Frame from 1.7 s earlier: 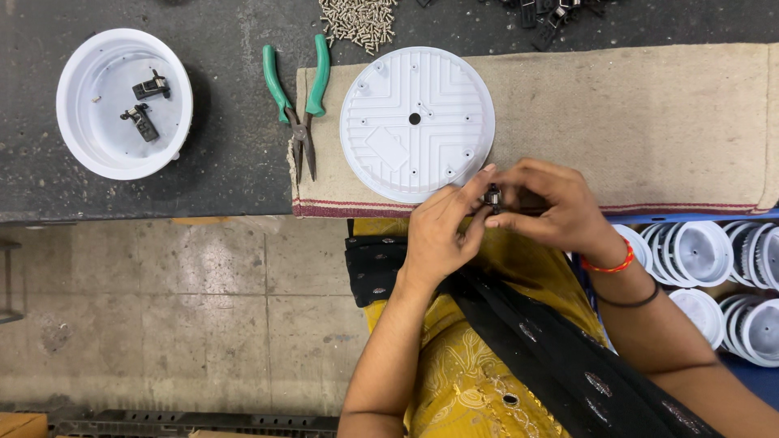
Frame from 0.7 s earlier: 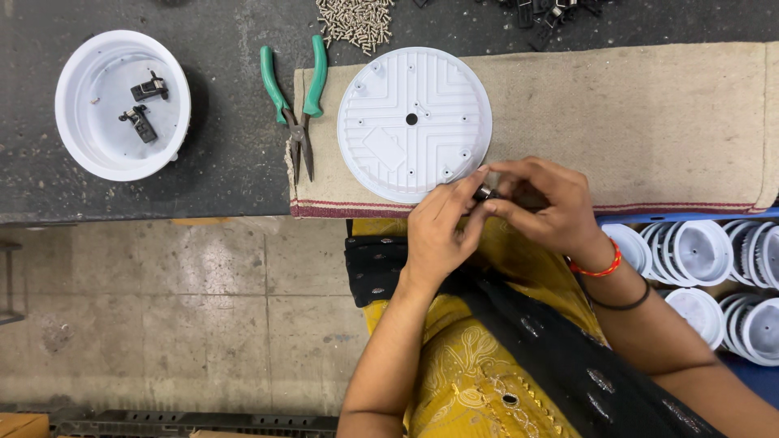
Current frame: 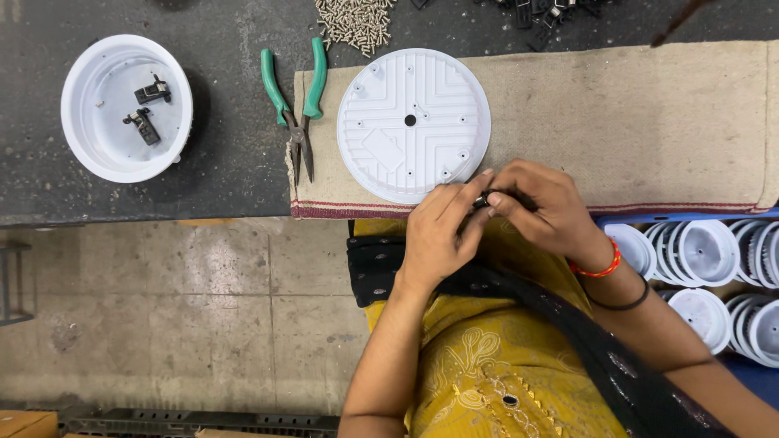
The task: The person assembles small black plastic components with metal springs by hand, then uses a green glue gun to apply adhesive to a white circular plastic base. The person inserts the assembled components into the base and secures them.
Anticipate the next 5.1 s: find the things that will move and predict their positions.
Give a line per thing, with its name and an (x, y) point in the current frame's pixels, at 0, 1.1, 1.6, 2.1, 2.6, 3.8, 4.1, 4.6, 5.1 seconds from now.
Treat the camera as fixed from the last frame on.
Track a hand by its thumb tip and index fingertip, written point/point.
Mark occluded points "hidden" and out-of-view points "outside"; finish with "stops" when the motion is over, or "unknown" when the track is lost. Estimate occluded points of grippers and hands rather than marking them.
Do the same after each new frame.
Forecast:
black plastic bracket with metal spring: (481, 200) (480, 182) (478, 187) stops
left hand: (487, 209)/(485, 169) (483, 192)/(480, 159) (486, 194)/(485, 165) (486, 195)/(485, 165) (484, 192)/(484, 172) (480, 187)/(482, 175) (486, 191)/(483, 175) stops

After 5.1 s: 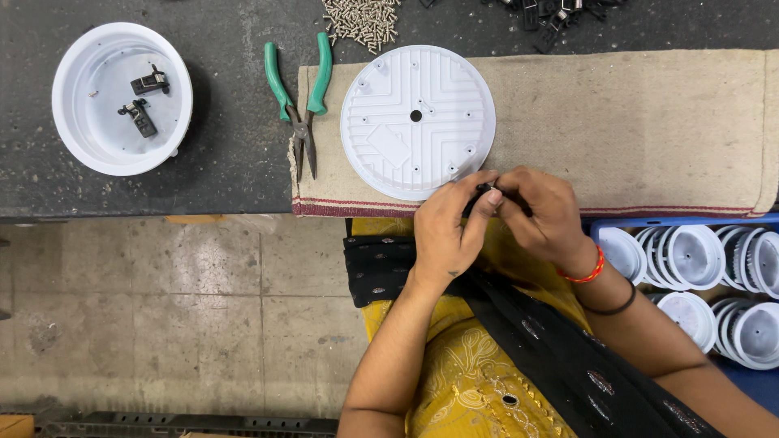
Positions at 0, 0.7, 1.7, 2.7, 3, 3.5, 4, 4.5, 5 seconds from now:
flat black plastic clip lever: (509, 193) (514, 195) (527, 166) (510, 180) (510, 181) (504, 188) stops
right hand: (493, 196)/(500, 189) (503, 193)/(501, 193) (538, 171)/(523, 166) (515, 185)/(510, 177) (515, 184)/(511, 178) (507, 192)/(509, 183) (515, 188)/(514, 183) (515, 189)/(511, 178) (516, 192)/(516, 184)

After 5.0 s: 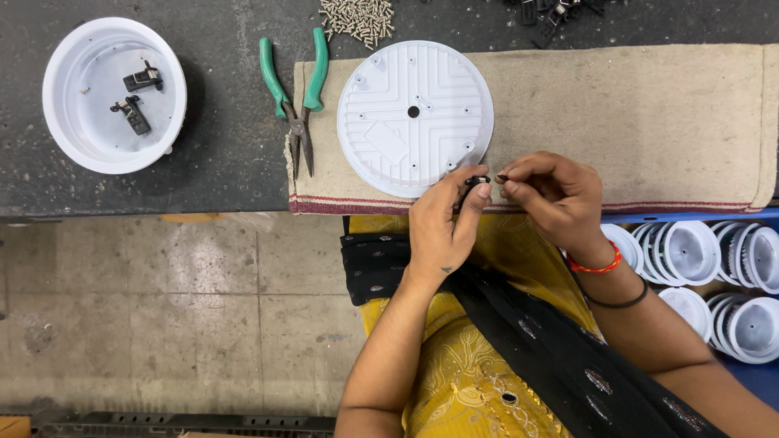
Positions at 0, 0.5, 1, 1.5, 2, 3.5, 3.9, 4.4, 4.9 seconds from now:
flat black plastic clip lever: (503, 179) (507, 172) (499, 183) (501, 182) (510, 171) (526, 195) stops
right hand: (514, 184)/(515, 176) (513, 179)/(509, 166) (505, 191)/(510, 183) (505, 187)/(505, 177) (516, 176)/(505, 163) (499, 192)/(502, 181) stops

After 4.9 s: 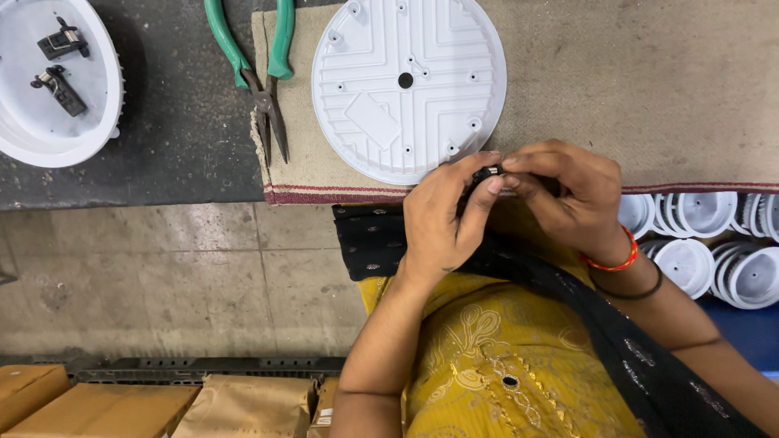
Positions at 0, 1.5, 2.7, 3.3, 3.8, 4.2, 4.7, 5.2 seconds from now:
black plastic bracket with metal spring: (487, 173) (498, 169) (506, 159) (511, 166) (509, 166) (508, 166) (511, 165) (506, 159)
left hand: (498, 180)/(491, 155) (481, 174)/(495, 139) (501, 175)/(516, 132) (501, 176)/(525, 139) (501, 178)/(526, 138) (500, 179)/(525, 139) (500, 179)/(522, 137) (496, 174)/(514, 132)
right hand: (505, 180)/(514, 163) (529, 167)/(530, 161) (529, 157)/(532, 148) (533, 159)/(529, 151) (532, 163)/(529, 153) (533, 162)/(528, 152) (544, 156)/(534, 152) (539, 162)/(549, 153)

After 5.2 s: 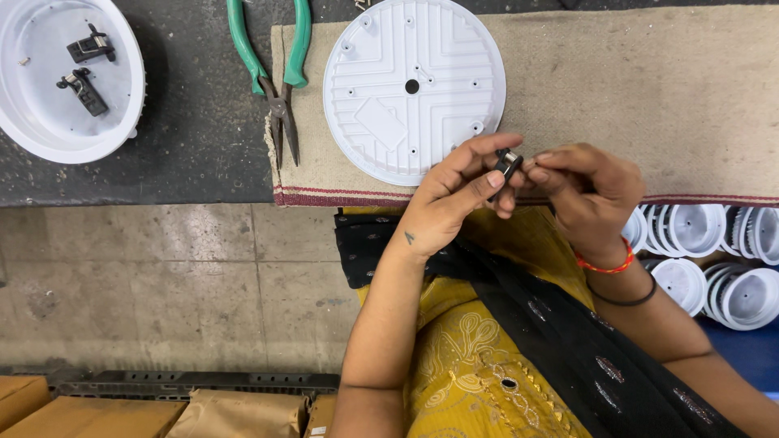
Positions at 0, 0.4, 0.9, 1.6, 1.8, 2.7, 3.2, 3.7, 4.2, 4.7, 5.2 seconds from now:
black plastic bracket with metal spring: (508, 162) (513, 160) (509, 157) (514, 160) (516, 162) (513, 164) (510, 160) (512, 161) (514, 162) (519, 169) (526, 180)
flat black plastic clip lever: hidden hidden (533, 159) (533, 165) (536, 167) (530, 174) (528, 168) (530, 168) (531, 171) (530, 186) (530, 196)
right hand: (538, 167)/(548, 159) (550, 162)/(563, 153) (535, 165)/(551, 158) (531, 170)/(548, 163) (533, 172)/(559, 164) (531, 173)/(542, 164) (529, 170)/(539, 161) (527, 170)/(540, 163) (530, 170)/(543, 163) (533, 190)/(525, 146) (542, 209)/(522, 154)

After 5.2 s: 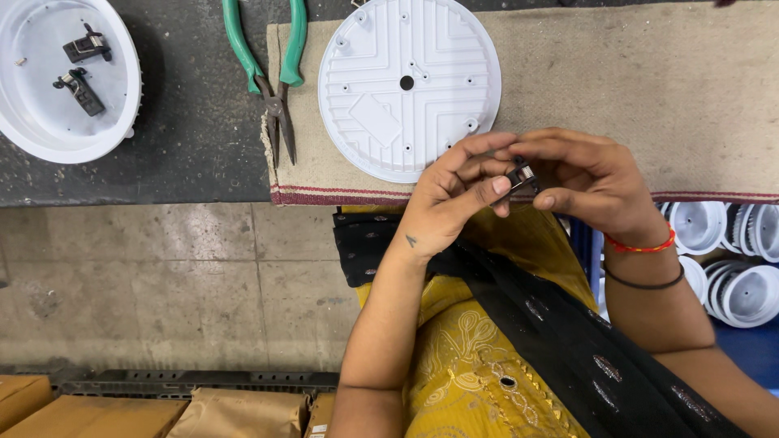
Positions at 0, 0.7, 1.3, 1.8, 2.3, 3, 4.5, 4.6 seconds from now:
flat black plastic clip lever: (526, 191) (527, 193) (529, 192) (527, 193) (525, 192) (511, 201) (512, 196) (512, 194)
right hand: (538, 204)/(516, 149) (536, 205)/(521, 156) (531, 207)/(521, 157) (531, 211)/(521, 156) (523, 206)/(520, 156) (530, 186)/(518, 157) (538, 174)/(535, 156) (537, 168)/(540, 154)

